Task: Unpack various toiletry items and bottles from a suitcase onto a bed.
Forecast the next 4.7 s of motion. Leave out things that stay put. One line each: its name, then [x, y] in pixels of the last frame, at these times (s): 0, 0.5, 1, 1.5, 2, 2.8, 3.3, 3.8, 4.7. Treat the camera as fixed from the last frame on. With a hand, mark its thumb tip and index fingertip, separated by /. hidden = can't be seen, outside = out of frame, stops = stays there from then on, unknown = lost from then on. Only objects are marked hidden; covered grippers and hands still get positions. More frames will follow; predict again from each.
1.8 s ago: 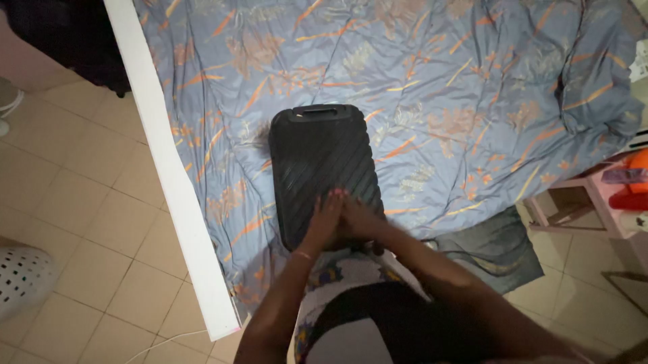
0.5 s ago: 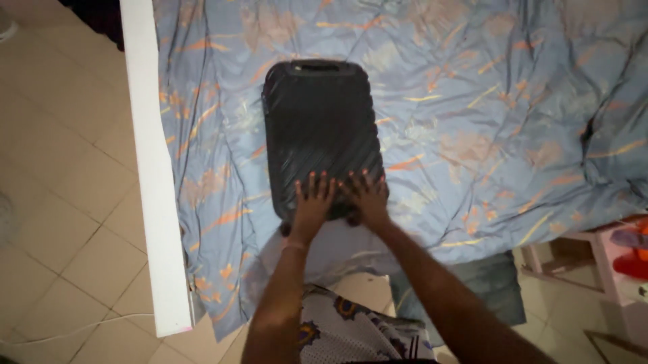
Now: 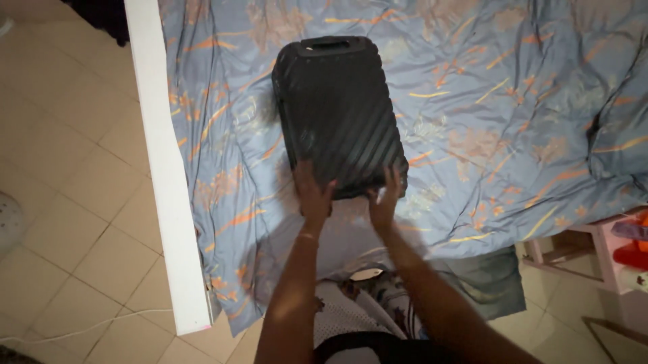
black hard-shell suitcase: [339, 117] [336, 127] [326, 137] [321, 135] [333, 135] [335, 133] [340, 126] [344, 122] [319, 116]
left hand: [337, 182]/[308, 162] [326, 194]/[293, 198] [305, 206]/[285, 207] [304, 210]/[289, 209] [310, 205]/[288, 206] [291, 212]/[298, 208] [306, 214]/[312, 215] [301, 206]/[303, 212] [270, 182]/[274, 184]
right hand: [366, 187]/[387, 167] [353, 204]/[351, 198] [397, 196]/[391, 189] [376, 207]/[377, 205] [390, 209]/[393, 210] [397, 198]/[398, 197] [396, 191]/[391, 195] [357, 239]/[357, 241] [259, 184]/[260, 183]

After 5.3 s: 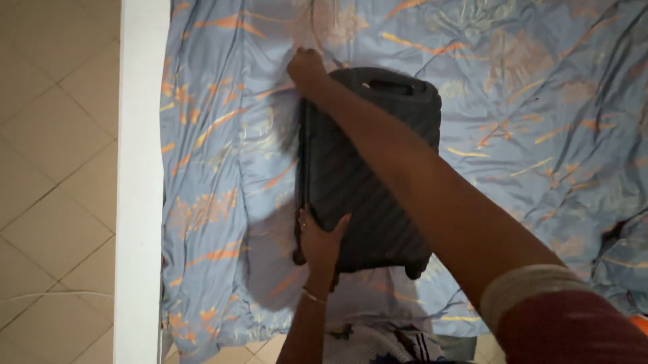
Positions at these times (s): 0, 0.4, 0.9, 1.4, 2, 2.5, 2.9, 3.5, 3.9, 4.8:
black hard-shell suitcase: [367, 174] [364, 181] [375, 182] [380, 185] [383, 184] [387, 194] [422, 221] [413, 212] [415, 218] [437, 210]
left hand: [351, 217]/[302, 207] [343, 223]/[305, 210] [343, 228]/[308, 214] [338, 233]/[304, 218] [308, 222]/[302, 224] [318, 221]/[315, 229] [358, 237]/[345, 231] [379, 250]/[370, 245] [385, 269]/[380, 257] [515, 273]/[516, 258]
right hand: [299, 77]/[299, 74] [327, 72]/[328, 62] [415, 95]/[416, 91] [423, 134]/[415, 136] [423, 269]/[413, 258] [437, 264]/[411, 259] [398, 282]/[400, 259] [366, 207]/[361, 191] [380, 194]/[393, 176] [512, 219]/[517, 204]

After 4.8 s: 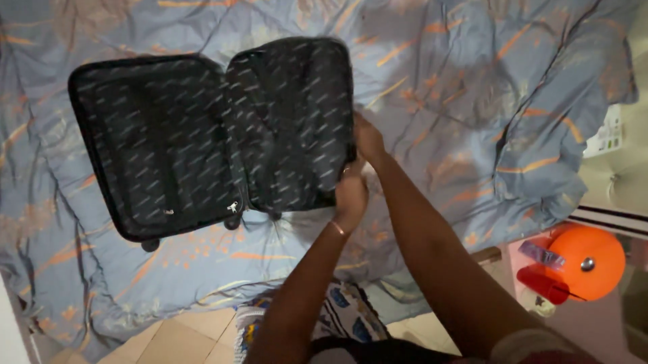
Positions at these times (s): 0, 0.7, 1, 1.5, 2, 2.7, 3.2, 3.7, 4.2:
black hard-shell suitcase: [225, 140] [247, 136] [250, 140] [250, 138] [251, 154] [227, 144] stops
left hand: [361, 177]/[358, 163] [325, 188]/[319, 165] [321, 183]/[320, 157] [136, 209]/[104, 212] [156, 240]/[155, 242] [284, 137]/[284, 132] [286, 121]/[298, 125] [286, 119]/[291, 126] [288, 103]/[294, 101]
right hand: [351, 126]/[349, 110] [329, 174]/[331, 153] [329, 166]/[331, 145] [379, 161]/[382, 156] [379, 159]/[380, 159] [301, 139]/[311, 128] [299, 141]/[292, 133] [292, 132]/[292, 133] [297, 143]/[296, 147]

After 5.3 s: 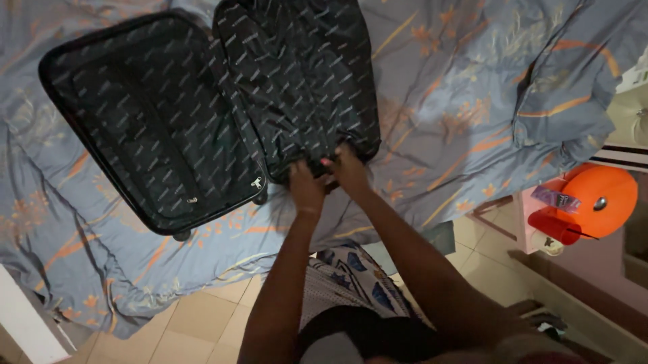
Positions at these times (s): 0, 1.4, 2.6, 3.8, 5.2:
left hand: [323, 173]/[307, 159] [302, 161]/[299, 162] [315, 178]/[315, 175] [316, 175]/[317, 169] [316, 135]/[303, 136]
right hand: [325, 160]/[338, 146] [313, 172]/[315, 168] outside outside [324, 170]/[322, 168]

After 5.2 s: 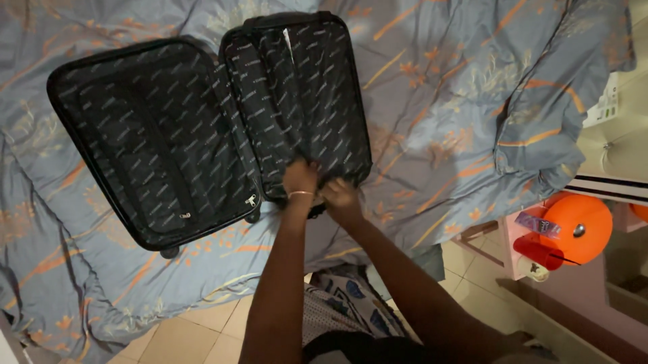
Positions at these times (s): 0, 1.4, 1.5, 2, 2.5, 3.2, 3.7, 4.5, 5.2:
black hard-shell suitcase: [225, 129] [225, 129] [225, 129] [225, 129] [225, 129] [225, 129] [259, 128] [282, 118] [265, 133]
left hand: [315, 163]/[303, 163] [273, 170]/[269, 173] [274, 165]/[270, 162] [273, 139]/[264, 111] [268, 156]/[256, 132] [283, 175]/[267, 149] [221, 222]/[193, 226] [208, 227]/[201, 221] [186, 238]/[179, 241]
right hand: [324, 196]/[322, 194] [300, 188]/[302, 165] [297, 167]/[305, 146] [353, 108]/[351, 94] [347, 160]/[346, 143] [310, 155]/[323, 123] [258, 175]/[250, 165] [242, 179]/[243, 177] [277, 205]/[276, 197]

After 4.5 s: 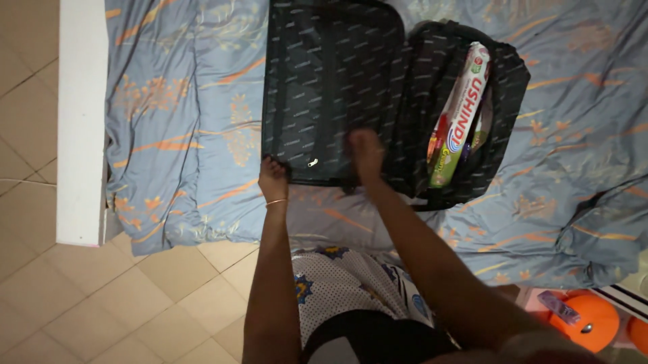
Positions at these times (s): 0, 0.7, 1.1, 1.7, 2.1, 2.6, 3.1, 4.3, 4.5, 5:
black hard-shell suitcase: [390, 103] [373, 108] [377, 110] [377, 111] [368, 116] [362, 121] [365, 127] [366, 114] [363, 116] [359, 116]
left hand: [279, 165]/[274, 156] [262, 163]/[256, 163] [265, 167]/[255, 164] [249, 170]/[255, 166] [240, 174]/[239, 169] [253, 169]/[239, 155] [273, 135]/[256, 125] [258, 146]/[255, 148] [253, 139]/[254, 139] [297, 166]/[299, 146]
right hand: [352, 138]/[352, 137] [353, 177]/[357, 170] [355, 178]/[354, 168] [324, 191]/[330, 190] [261, 178]/[268, 179] [250, 89]/[255, 88] [255, 30]/[255, 37] [370, 30]/[380, 33] [376, 37]/[385, 40] [339, 127]/[333, 119]

